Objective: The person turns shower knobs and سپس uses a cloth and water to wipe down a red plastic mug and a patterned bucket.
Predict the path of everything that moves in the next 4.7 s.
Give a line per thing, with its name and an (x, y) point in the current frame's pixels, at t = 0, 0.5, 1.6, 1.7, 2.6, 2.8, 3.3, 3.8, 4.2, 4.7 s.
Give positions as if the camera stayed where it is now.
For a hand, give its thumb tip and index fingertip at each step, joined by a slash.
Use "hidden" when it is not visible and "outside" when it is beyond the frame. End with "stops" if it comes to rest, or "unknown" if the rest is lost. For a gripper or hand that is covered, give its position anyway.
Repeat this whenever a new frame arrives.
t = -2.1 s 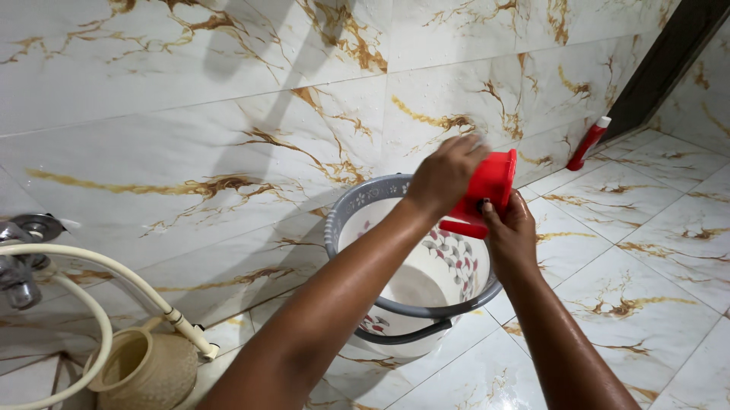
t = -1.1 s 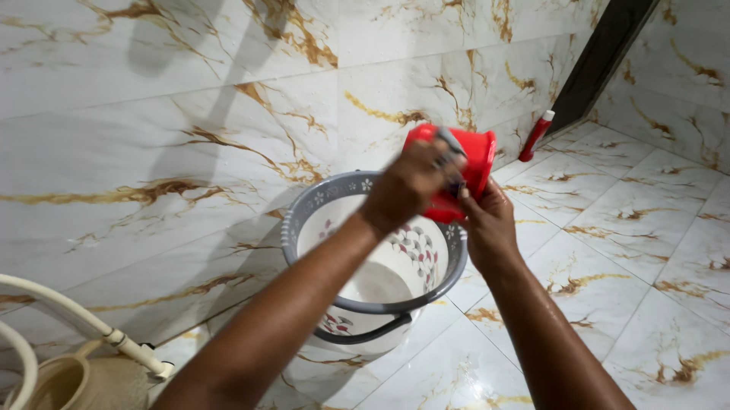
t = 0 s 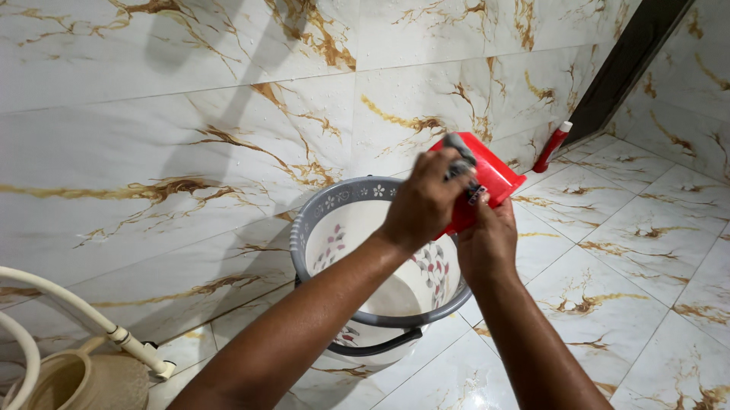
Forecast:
red plastic mug: (479, 180) (492, 179) (445, 192) (455, 199) (446, 208) (452, 208) (453, 210) (467, 208) (470, 205) (462, 202)
small grey cloth: (459, 159) (468, 173) (473, 200) (456, 173) (420, 169) (407, 173) (402, 164) (455, 205) (453, 183) (407, 169)
left hand: (460, 183)/(470, 168) (476, 212)/(471, 201) (465, 216)/(479, 205) (448, 195)/(459, 179) (430, 173)/(426, 155) (418, 178)/(413, 164) (416, 164)/(408, 154) (433, 219)/(447, 209) (431, 193)/(448, 174) (409, 178)/(407, 165)
right hand: (485, 190)/(482, 173) (511, 186)/(499, 166) (489, 210)/(474, 199) (492, 209)/(472, 197) (503, 208)/(477, 201) (484, 192)/(446, 193) (464, 201)/(459, 199) (530, 210)/(495, 201) (522, 211)/(500, 199) (516, 209)/(495, 196)

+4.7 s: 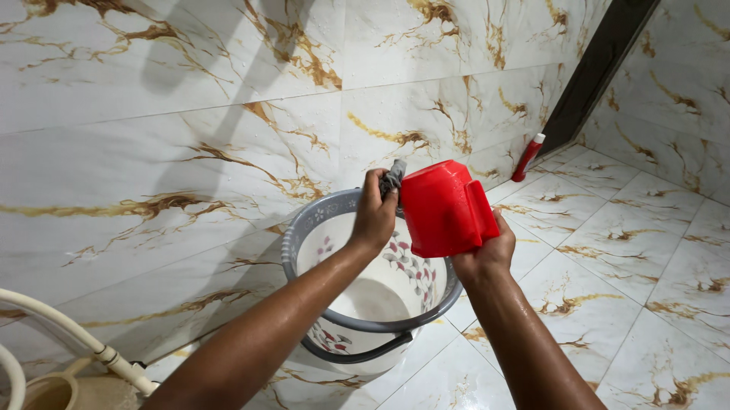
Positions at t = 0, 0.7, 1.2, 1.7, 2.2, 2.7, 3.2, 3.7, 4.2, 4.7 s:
red plastic mug: (446, 210) (433, 201) (445, 192) (450, 183) (461, 189) (477, 181) (478, 187) (471, 193) (465, 194) (454, 208)
small grey cloth: (392, 179) (402, 167) (409, 173) (407, 160) (421, 163) (431, 159) (443, 154) (439, 156) (442, 154) (429, 170)
left hand: (394, 188)/(392, 175) (402, 178)/(399, 163) (402, 190)/(405, 171) (400, 171)/(406, 150) (412, 176)/(420, 155) (421, 176)/(430, 152) (439, 159)/(441, 142) (437, 163)/(442, 147) (442, 162)/(448, 147) (422, 176)/(430, 164)
right hand: (497, 215)/(477, 202) (478, 207)/(422, 218) (443, 239)/(433, 226) (441, 242)/(446, 202) (451, 244)/(456, 205) (461, 239)/(479, 193) (462, 247)/(465, 208) (463, 256)/(455, 217) (457, 233)/(446, 218) (460, 235)/(493, 196)

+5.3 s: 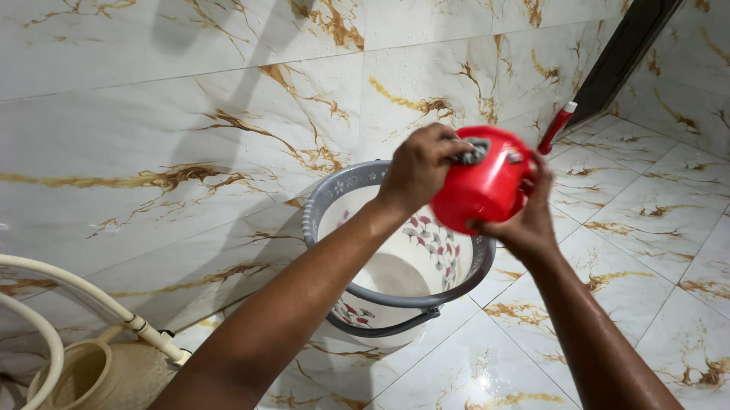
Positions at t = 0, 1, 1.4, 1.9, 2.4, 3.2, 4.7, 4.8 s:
red plastic mug: (482, 180) (477, 188) (454, 196) (456, 210) (447, 214) (457, 192) (486, 184) (475, 208)
small grey cloth: (471, 150) (474, 189) (460, 185) (467, 187) (459, 188) (463, 193) (484, 199) (477, 196)
left hand: (455, 150)/(469, 147) (462, 190)/(480, 187) (451, 187)/(465, 182) (458, 191)/(468, 185) (455, 195)/(463, 188) (457, 200)/(467, 188) (469, 206)/(486, 198) (464, 201)/(478, 194)
right hand: (469, 227)/(529, 150) (455, 225)/(523, 156) (443, 237)/(492, 161) (442, 249)/(495, 164) (437, 257)/(484, 168) (441, 236)/(504, 150) (461, 226)/(515, 149) (457, 242)/(496, 165)

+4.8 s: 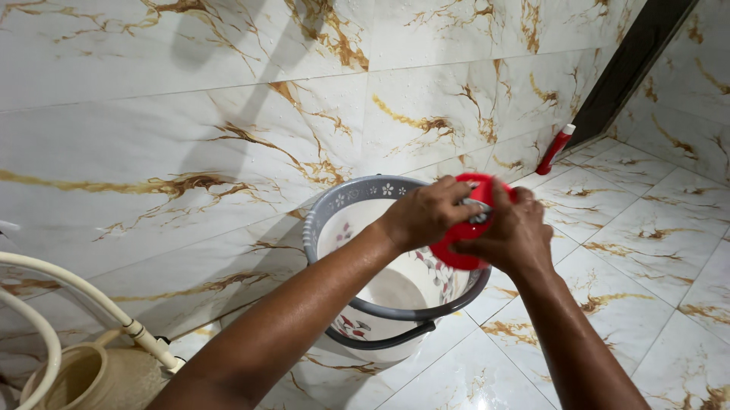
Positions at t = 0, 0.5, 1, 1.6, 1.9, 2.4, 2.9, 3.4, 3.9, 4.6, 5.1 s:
red plastic mug: (473, 222) (464, 238) (474, 225) (467, 200) (462, 210) (460, 225) (459, 225) (468, 211) (477, 207) (461, 234) (460, 237)
small grey cloth: (476, 211) (461, 217) (460, 219) (424, 177) (438, 180) (470, 198) (467, 208) (466, 217) (468, 234) (472, 207) (468, 205)
left hand: (462, 215)/(477, 209) (452, 226)/(467, 221) (454, 232)/(467, 228) (422, 181)/(427, 175) (423, 192)/(430, 178) (457, 197)/(464, 192) (452, 218)/(469, 202) (455, 218)/(470, 207) (458, 235)/(470, 235) (463, 210)/(479, 205) (453, 207)/(469, 199)
right hand: (455, 255)/(495, 181) (451, 271)/(480, 192) (457, 257)/(480, 175) (526, 185)/(554, 174) (522, 198)/(494, 210) (509, 187)/(497, 210) (502, 207)/(497, 223) (513, 199)/(504, 215) (519, 208)/(511, 215) (509, 221)/(501, 227) (504, 226)/(504, 230)

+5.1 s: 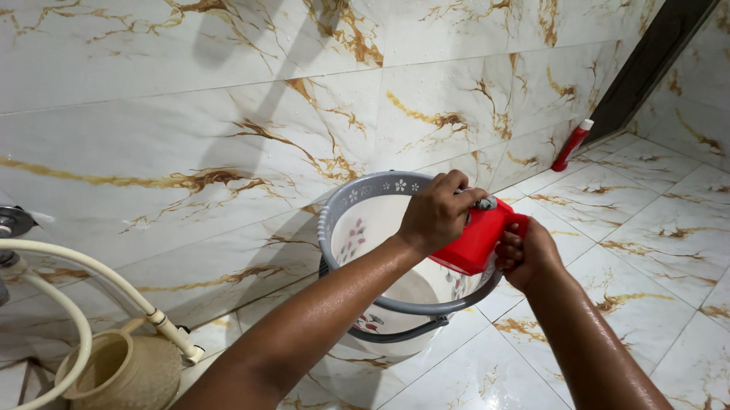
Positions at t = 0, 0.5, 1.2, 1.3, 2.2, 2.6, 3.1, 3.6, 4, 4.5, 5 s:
red plastic mug: (472, 233) (489, 205) (509, 179) (497, 185) (501, 193) (494, 194) (503, 185) (485, 182) (507, 191) (496, 208) (491, 215)
small grey cloth: (481, 202) (469, 179) (459, 171) (483, 178) (476, 193) (489, 207) (484, 175) (448, 155) (486, 185) (480, 178) (479, 187)
left hand: (466, 204)/(483, 196) (446, 188)/(466, 174) (460, 181)/(462, 160) (467, 190)/(482, 172) (470, 193)/(473, 186) (477, 208)/(484, 203) (463, 184)/(493, 169) (433, 164)/(451, 146) (467, 199)/(488, 184) (467, 189)/(487, 176) (468, 195)/(480, 184)
right hand: (518, 224)/(518, 228) (539, 208)/(546, 221) (571, 202)/(530, 224) (538, 210)/(504, 228) (527, 222)/(513, 229) (521, 220)/(509, 227) (522, 218)/(494, 220) (514, 199)/(484, 212) (549, 202)/(527, 194) (544, 207)/(535, 207) (536, 210)/(521, 214)

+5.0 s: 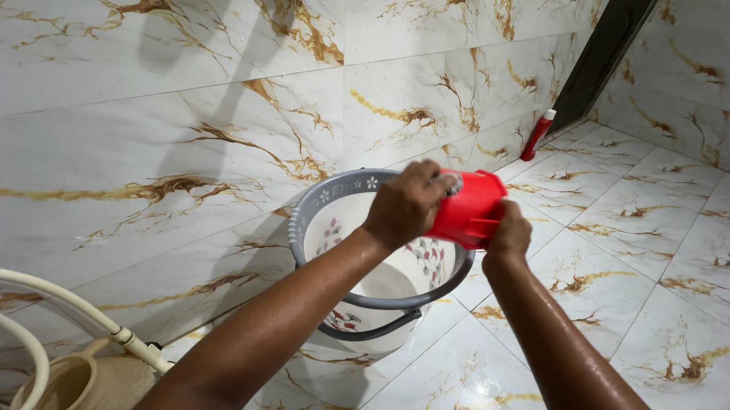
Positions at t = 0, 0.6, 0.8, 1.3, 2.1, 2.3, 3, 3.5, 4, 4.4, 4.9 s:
red plastic mug: (465, 208) (439, 233) (446, 221) (460, 204) (456, 187) (465, 193) (474, 180) (453, 188) (462, 183) (454, 182) (457, 188)
small grey cloth: (449, 182) (459, 215) (462, 222) (460, 191) (431, 191) (417, 181) (441, 189) (416, 158) (436, 182) (423, 163) (414, 182)
left hand: (439, 190)/(450, 179) (449, 215)/(460, 214) (451, 227)/(461, 225) (450, 206)/(461, 198) (428, 201)/(431, 184) (423, 182)/(420, 170) (444, 195)/(444, 187) (415, 160)/(414, 148) (428, 186)/(434, 175) (411, 174)/(421, 162) (410, 181)/(411, 170)
right hand: (507, 201)/(494, 206) (487, 197)/(466, 230) (502, 195)/(473, 221) (524, 200)/(496, 200) (489, 194)/(471, 190) (481, 194)/(475, 193) (479, 183)/(476, 185) (469, 178)/(454, 185) (491, 179)/(471, 176) (494, 173)/(468, 176) (499, 185)/(476, 185)

